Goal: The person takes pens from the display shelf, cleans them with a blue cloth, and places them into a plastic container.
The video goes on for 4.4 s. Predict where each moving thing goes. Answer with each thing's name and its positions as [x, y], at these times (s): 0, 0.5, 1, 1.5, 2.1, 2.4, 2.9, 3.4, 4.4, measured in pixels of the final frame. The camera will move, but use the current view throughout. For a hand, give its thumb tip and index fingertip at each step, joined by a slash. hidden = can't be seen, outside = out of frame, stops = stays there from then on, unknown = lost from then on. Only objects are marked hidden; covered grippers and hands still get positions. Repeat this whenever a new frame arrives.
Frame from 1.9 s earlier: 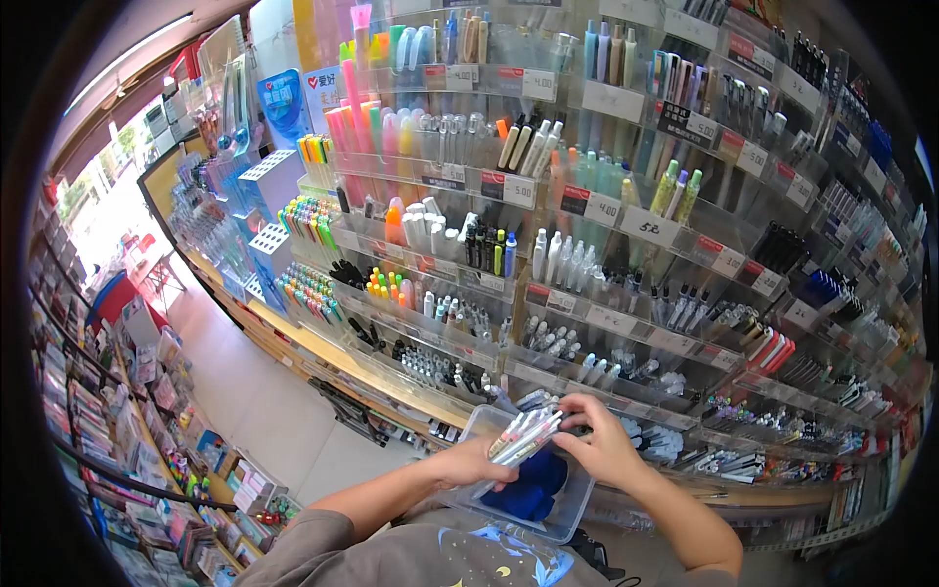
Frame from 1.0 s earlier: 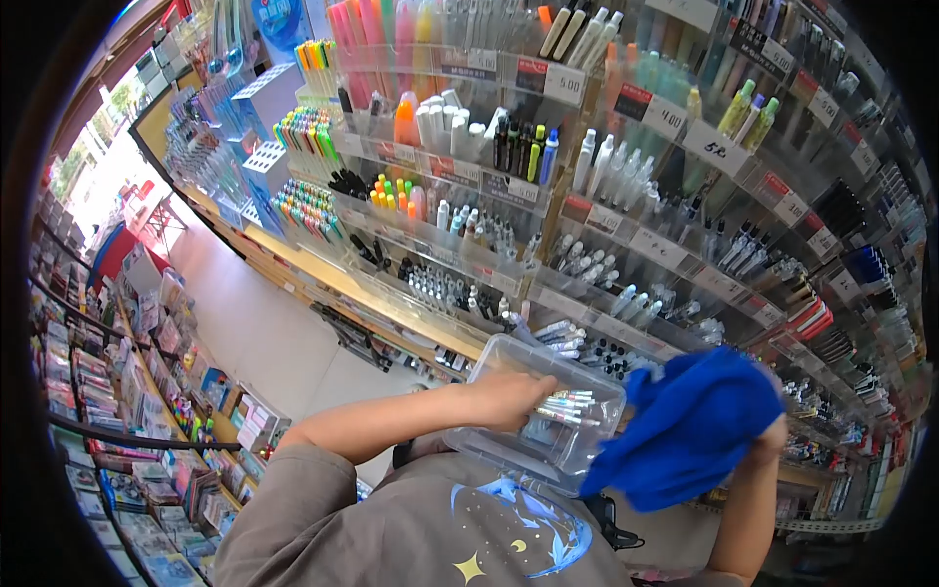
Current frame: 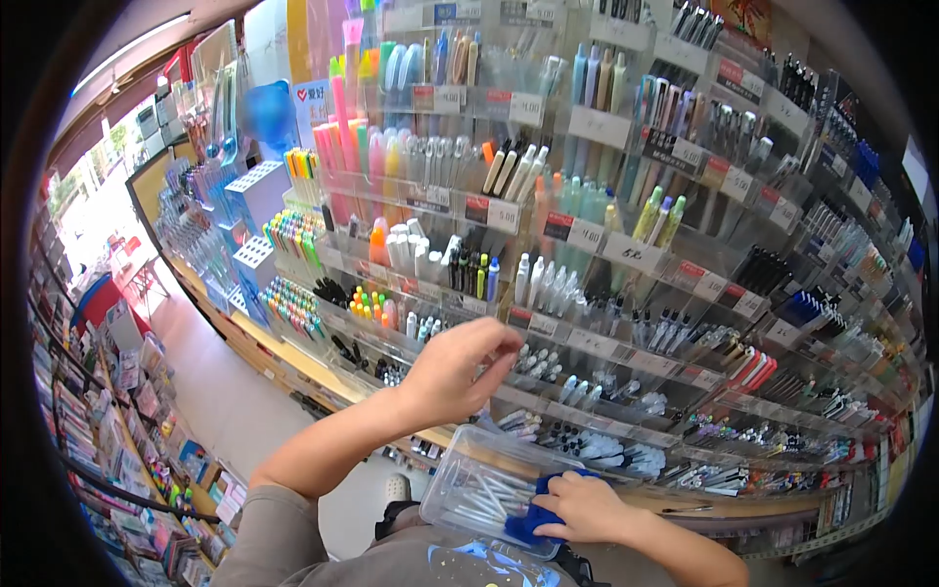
blue cloth: [546, 511] [569, 508] stops
bunch of yellow-green pens: [659, 219] [659, 219] [674, 208] [659, 342] [503, 508] stops
yellow and white pen: [610, 216] [605, 202] [598, 185] [588, 162] [501, 498] hidden hidden hidden hidden
white pen with purple tip: hidden hidden hidden hidden hidden hidden [647, 193] [495, 485] hidden
left hand: [507, 360]/[515, 347] [604, 208]/[613, 204] [624, 212]/[621, 203] [558, 135]/[562, 127] [476, 491]/[482, 480] [482, 472]/[484, 462] [472, 477]/[476, 470] [464, 469]/[471, 460] [466, 476]/[474, 469]
right hand: [541, 528]/[541, 503] [687, 233]/[696, 187] [685, 197]/[682, 185] [713, 317]/[711, 293] [584, 427]/[584, 413] [630, 170]/[639, 182] [649, 174]/[654, 177] [525, 486]/[513, 475] [549, 199]/[546, 179]

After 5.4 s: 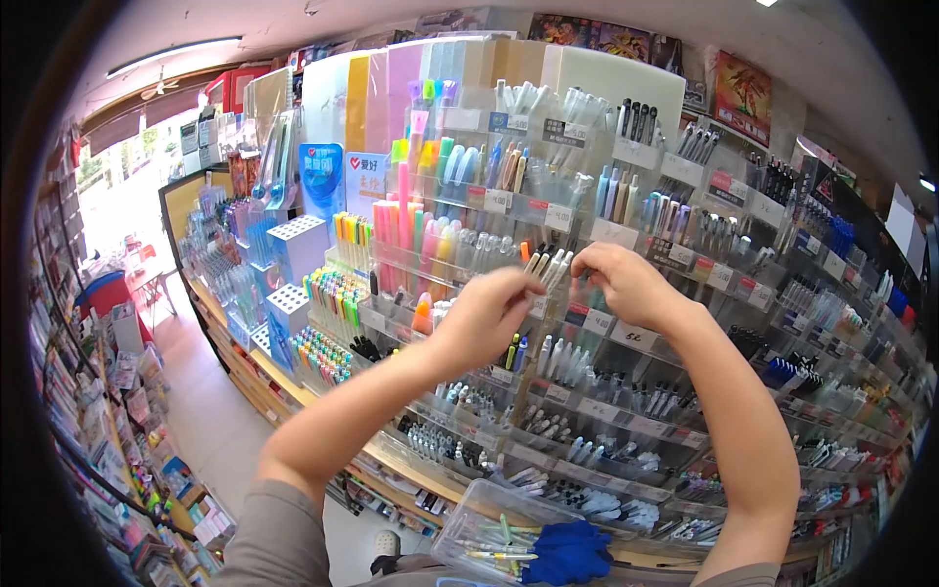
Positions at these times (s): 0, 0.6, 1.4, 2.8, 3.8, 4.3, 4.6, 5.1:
bunch of teal pens: [591, 296] [591, 296] [600, 278] [602, 278] [671, 231] [529, 552] [526, 546] [513, 545]
left hand: [525, 302]/[538, 288] [569, 271]/[576, 262] [561, 277]/[578, 267] [576, 282]/[580, 275] [662, 262]/[648, 232] [501, 553]/[512, 541] [515, 551]/[528, 530] [509, 547]/[513, 536]
right hand: [603, 279]/[582, 278] [620, 284]/[614, 270] [619, 288]/[604, 270] [612, 293]/[598, 282] [693, 203]/[684, 201] [608, 294]/[599, 269] [589, 291]/[582, 264] [574, 284]/[570, 270]

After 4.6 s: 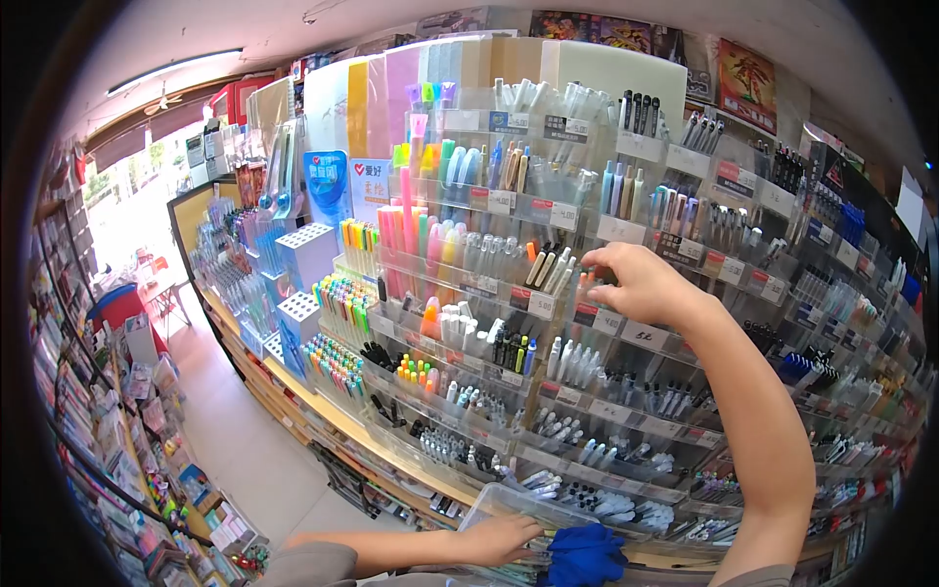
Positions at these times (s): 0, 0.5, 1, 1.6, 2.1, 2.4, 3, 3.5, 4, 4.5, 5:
bunch of teal pens: [537, 550] [514, 547] stops
bunch of blue, orange and green pens: hidden hidden hidden [585, 290] [608, 273] [634, 253] [655, 226] [546, 533] [543, 514] [523, 487] [534, 493]
pair of orange and mint pens: hidden hidden hidden hidden hidden hidden hidden hidden [613, 324] [541, 505] [531, 514]
left hand: [528, 554]/[540, 533] [521, 551]/[526, 540] [521, 549]/[524, 540] [520, 548]/[524, 538] [524, 531]/[530, 523] [549, 377]/[549, 344] [643, 266]/[622, 237] [517, 539]/[534, 522] [521, 526]/[536, 506] [515, 513]/[531, 491] [526, 519]/[545, 510]
right hand: [596, 291]/[589, 263] [581, 284]/[577, 269] [578, 289]/[590, 290] [580, 297]/[583, 281] [607, 270]/[607, 258] [639, 233]/[637, 221] [662, 176]/[657, 166] [607, 304]/[605, 298] [665, 262]/[664, 253] [581, 497]/[576, 484] [573, 500]/[570, 487]

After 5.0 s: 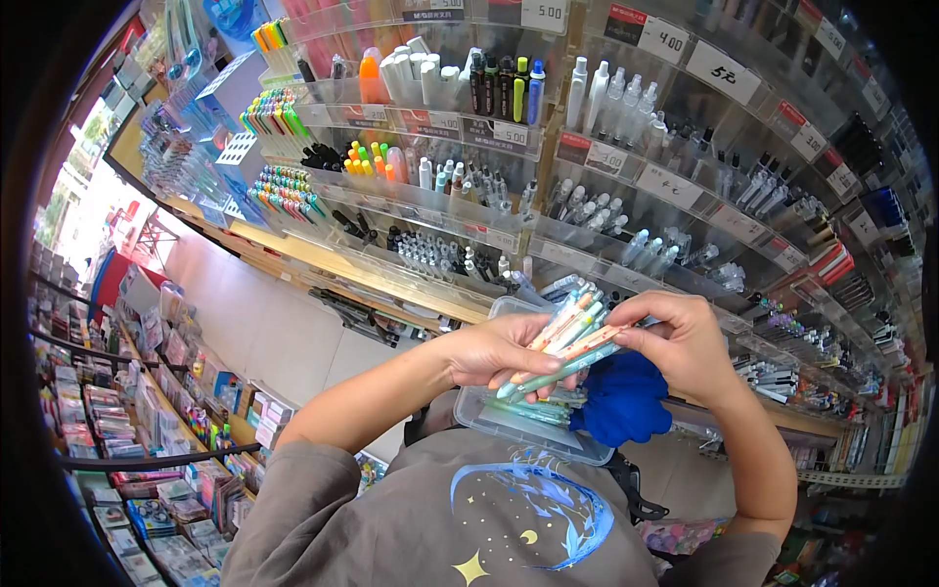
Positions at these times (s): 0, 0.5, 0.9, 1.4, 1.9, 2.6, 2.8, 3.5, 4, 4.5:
blue cloth: [624, 399] [618, 398] [734, 376] [764, 392] [750, 416] [751, 435] [780, 420] [810, 213] [779, 209] [714, 167]
bunch of blue, orange and green pens: [565, 323] [530, 302] [546, 330] [557, 339] [562, 342] [571, 382] [547, 401] hidden hidden hidden
pair of orange and mint pens: [565, 361] [555, 316] [565, 353] [578, 359] [579, 360] [569, 395] [526, 412] hidden hidden hidden
left hand: [558, 367]/[581, 345] [540, 353]/[547, 325] [540, 379]/[549, 345] [546, 383]/[558, 340] [549, 381]/[559, 344] [557, 397]/[572, 361] [576, 377]/[585, 348] [764, 420]/[745, 428] [754, 397]/[740, 404] [732, 403]/[716, 411]
right hand: [624, 334]/[619, 312] [635, 414]/[645, 389] [796, 352]/[791, 351] [858, 362]/[831, 341] [826, 368]/[834, 354] [760, 390]/[768, 370] [810, 364]/[817, 339] [837, 53]/[832, 43] [814, 106]/[804, 93] [722, 31]/[695, 6]

